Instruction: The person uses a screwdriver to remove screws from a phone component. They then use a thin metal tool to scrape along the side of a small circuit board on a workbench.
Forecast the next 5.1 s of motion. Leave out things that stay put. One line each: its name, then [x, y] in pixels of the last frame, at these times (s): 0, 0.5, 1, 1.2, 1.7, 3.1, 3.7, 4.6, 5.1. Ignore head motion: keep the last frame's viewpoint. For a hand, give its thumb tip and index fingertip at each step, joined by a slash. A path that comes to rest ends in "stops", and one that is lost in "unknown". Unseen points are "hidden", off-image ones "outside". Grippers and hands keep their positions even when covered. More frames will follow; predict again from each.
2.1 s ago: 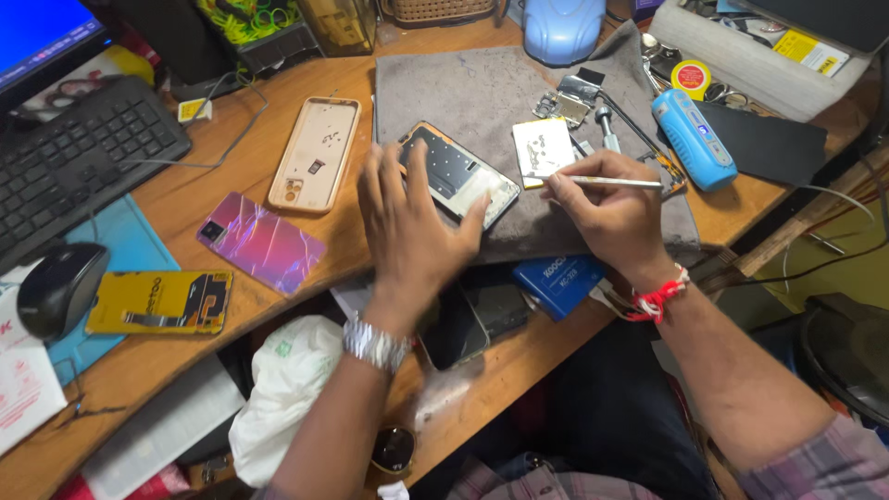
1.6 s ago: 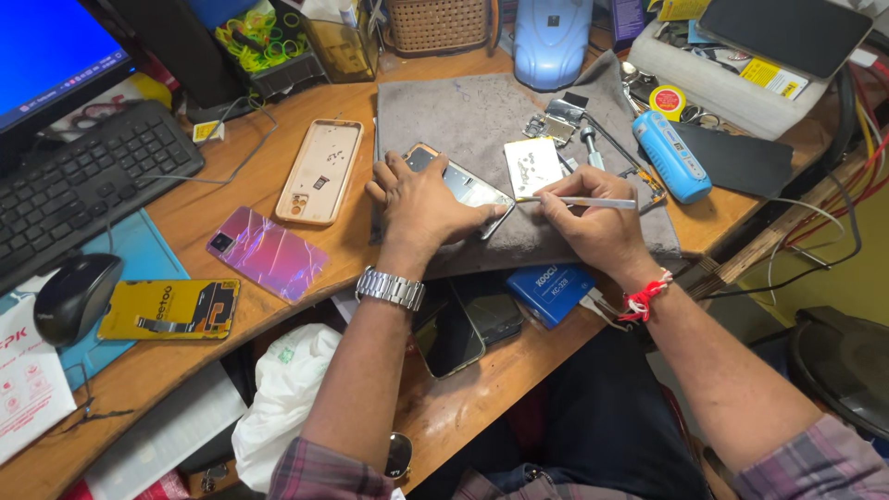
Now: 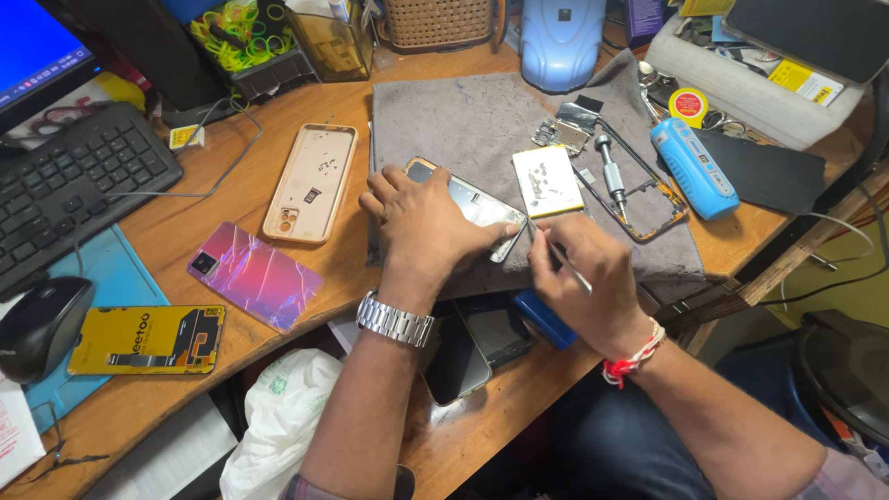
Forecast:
disassembled phone chassis: [465, 207] [464, 208] [463, 209] [463, 213] [463, 218] [465, 221] [457, 216] [452, 215] [447, 213]
thin metal scraping tool: [561, 258] [576, 242] [584, 238] [588, 236] [586, 240] [580, 253] [556, 232] [485, 189] [486, 182]
left hand: [516, 232]/[442, 186] [513, 235]/[439, 173] [516, 236]/[438, 171] [514, 237]/[437, 171] [512, 240]/[418, 176] [509, 240]/[420, 175] [503, 240]/[417, 175] [500, 240]/[403, 176] [502, 244]/[401, 177]
right hand: [540, 234]/[548, 236] [545, 232]/[549, 225] [557, 230]/[559, 224] [557, 229]/[562, 224] [547, 232]/[555, 228] [535, 230]/[535, 222] [508, 218]/[507, 210] [463, 190]/[467, 181] [442, 176]/[445, 170]

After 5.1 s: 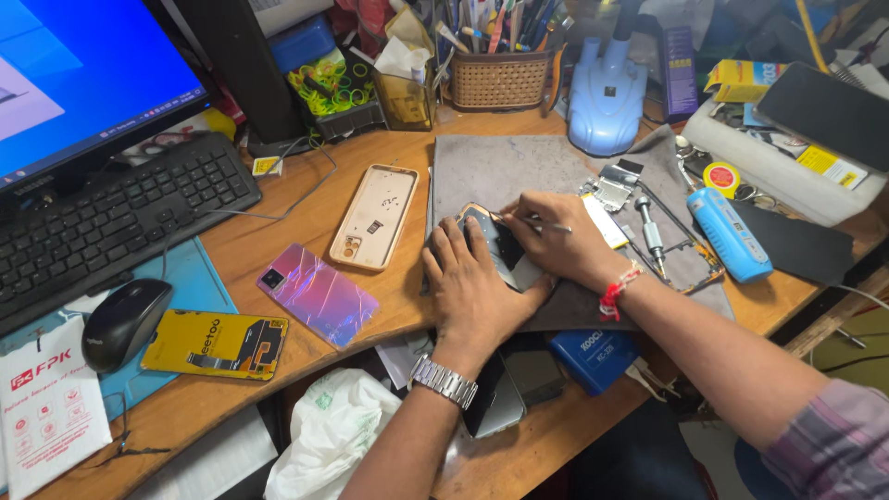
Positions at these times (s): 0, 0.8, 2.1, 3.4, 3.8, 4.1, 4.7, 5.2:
thin metal scraping tool: [536, 224] [515, 223] [514, 205] [661, 277] [633, 281] [625, 292] [619, 300] [607, 298]
left hand: [547, 280]/[459, 213] [549, 278]/[461, 209] [546, 284]/[463, 216] [482, 197]/[469, 199] [474, 193]/[467, 205] [470, 184]/[456, 194] [549, 268]/[480, 208] [550, 269]/[479, 208]
right hand: [496, 215]/[500, 210] [487, 215]/[489, 208] [482, 206]/[491, 206] [627, 258]/[628, 244] [600, 273]/[604, 263] [597, 278]/[605, 272] [591, 281]/[600, 279] [588, 282]/[592, 277]

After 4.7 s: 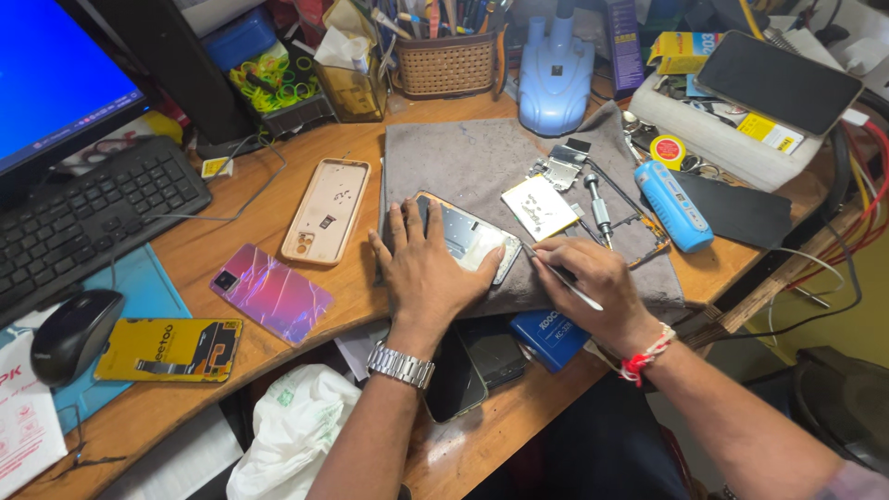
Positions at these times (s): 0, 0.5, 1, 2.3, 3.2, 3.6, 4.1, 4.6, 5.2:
thin metal scraping tool: [564, 279] [552, 279] [540, 269] [510, 253] [480, 230] [457, 212] [464, 222] [468, 207] [470, 200]
left hand: [499, 253]/[429, 198] [500, 254]/[428, 198] [497, 254]/[425, 199] [489, 258]/[426, 207] [495, 266]/[426, 205] [497, 266]/[425, 203] [494, 264]/[422, 203] [496, 270]/[426, 209] [499, 271]/[428, 210]
right hand: [537, 263]/[545, 261] [533, 264]/[536, 259] [524, 266]/[523, 253] [487, 242]/[494, 234] [452, 221]/[460, 215] [443, 217]/[451, 210] [445, 222]/[450, 211] [443, 206]/[451, 202] [445, 199]/[447, 196]

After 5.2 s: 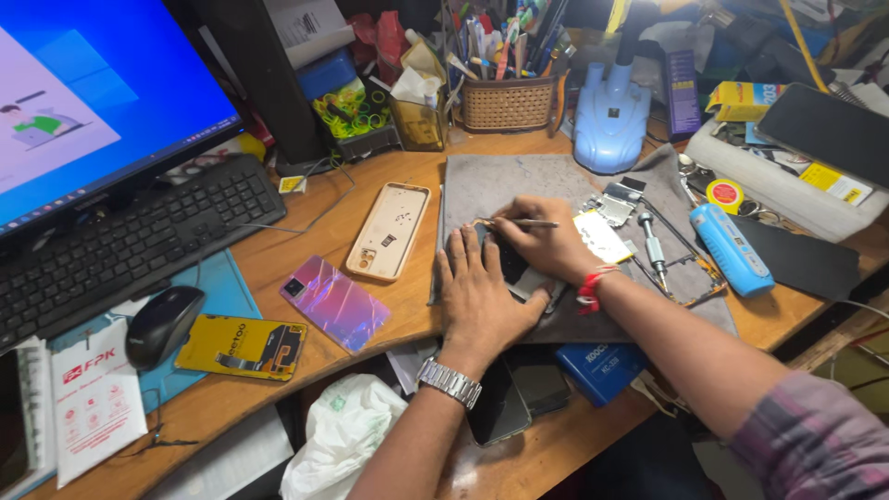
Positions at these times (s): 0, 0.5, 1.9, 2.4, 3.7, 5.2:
disassembled phone chassis: [514, 267] [509, 262] [518, 261] [530, 239] [510, 241] [511, 253]
thin metal scraping tool: [521, 222] [545, 201] [593, 301] [611, 252] [651, 280] [622, 277]
left hand: [546, 291]/[480, 229] [544, 284]/[477, 226] [452, 197]/[448, 199] [449, 224]/[436, 213] [500, 253]/[481, 240] [531, 267]/[457, 216]
right hand: [498, 220]/[499, 217] [500, 196]/[500, 196] [555, 310]/[566, 267] [589, 230]/[580, 237] [629, 269]/[612, 245] [591, 269]/[593, 271]

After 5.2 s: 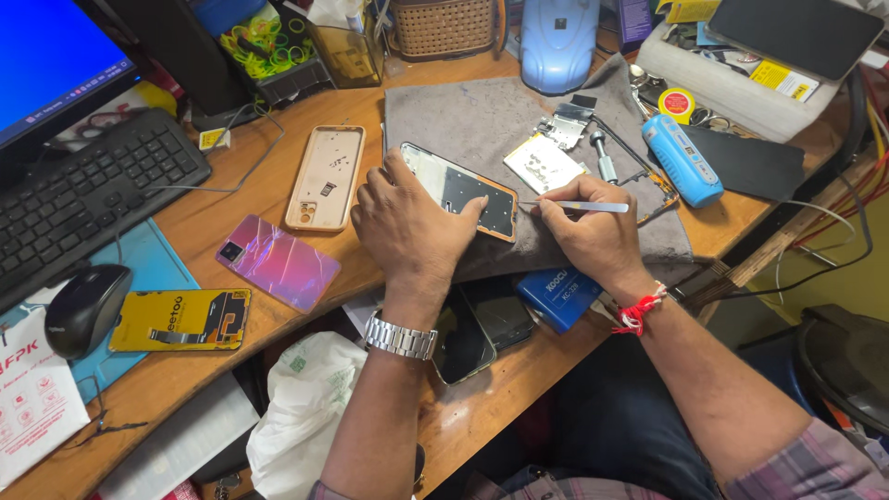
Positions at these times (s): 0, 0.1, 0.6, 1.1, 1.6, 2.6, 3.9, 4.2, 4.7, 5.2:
thin metal scraping tool: [576, 206] [576, 204] [562, 222] [572, 212] [571, 215] [564, 209] [536, 213] [527, 208] [532, 202] [497, 183]
left hand: [481, 204]/[393, 155] [481, 204]/[392, 150] [482, 205]/[390, 144] [476, 208]/[395, 176] [466, 215]/[392, 165] [467, 214]/[395, 165] [467, 215]/[393, 164] [467, 215]/[393, 163] stops
right hand: [544, 201]/[547, 203] [541, 201]/[544, 203] [531, 204]/[535, 205] [544, 205]/[543, 198] [543, 210]/[543, 200] [532, 204]/[536, 199] [517, 209]/[517, 203] [512, 210]/[512, 199] [487, 196]/[485, 183] [472, 187]/[473, 175]

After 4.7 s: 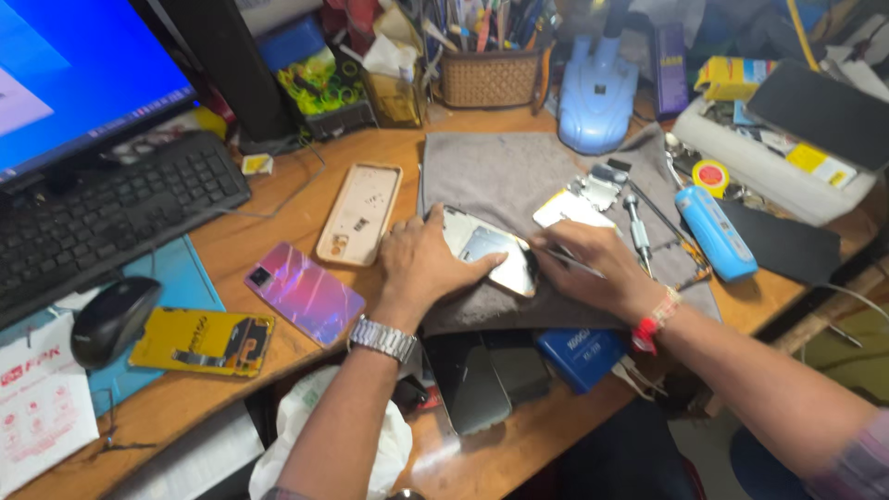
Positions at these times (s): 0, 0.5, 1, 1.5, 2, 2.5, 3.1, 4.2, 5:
thin metal scraping tool: [568, 260] [535, 238] [563, 246] [501, 226] [506, 224] [527, 225] [604, 232] [563, 245] [500, 203]
left hand: [497, 261]/[428, 202] [500, 260]/[431, 200] [495, 257]/[419, 206] [494, 261]/[427, 220] [492, 262]/[426, 220] [492, 262]/[425, 218] [493, 253]/[425, 205] [486, 240]/[428, 204] [481, 244]/[432, 206]
right hand: [523, 249]/[523, 236] [510, 239]/[512, 227] [518, 236]/[522, 227] [487, 228]/[488, 218] [478, 224]/[480, 218] [490, 223]/[490, 220] [562, 233]/[564, 236] [535, 243]/[540, 240] [478, 208]/[480, 201]

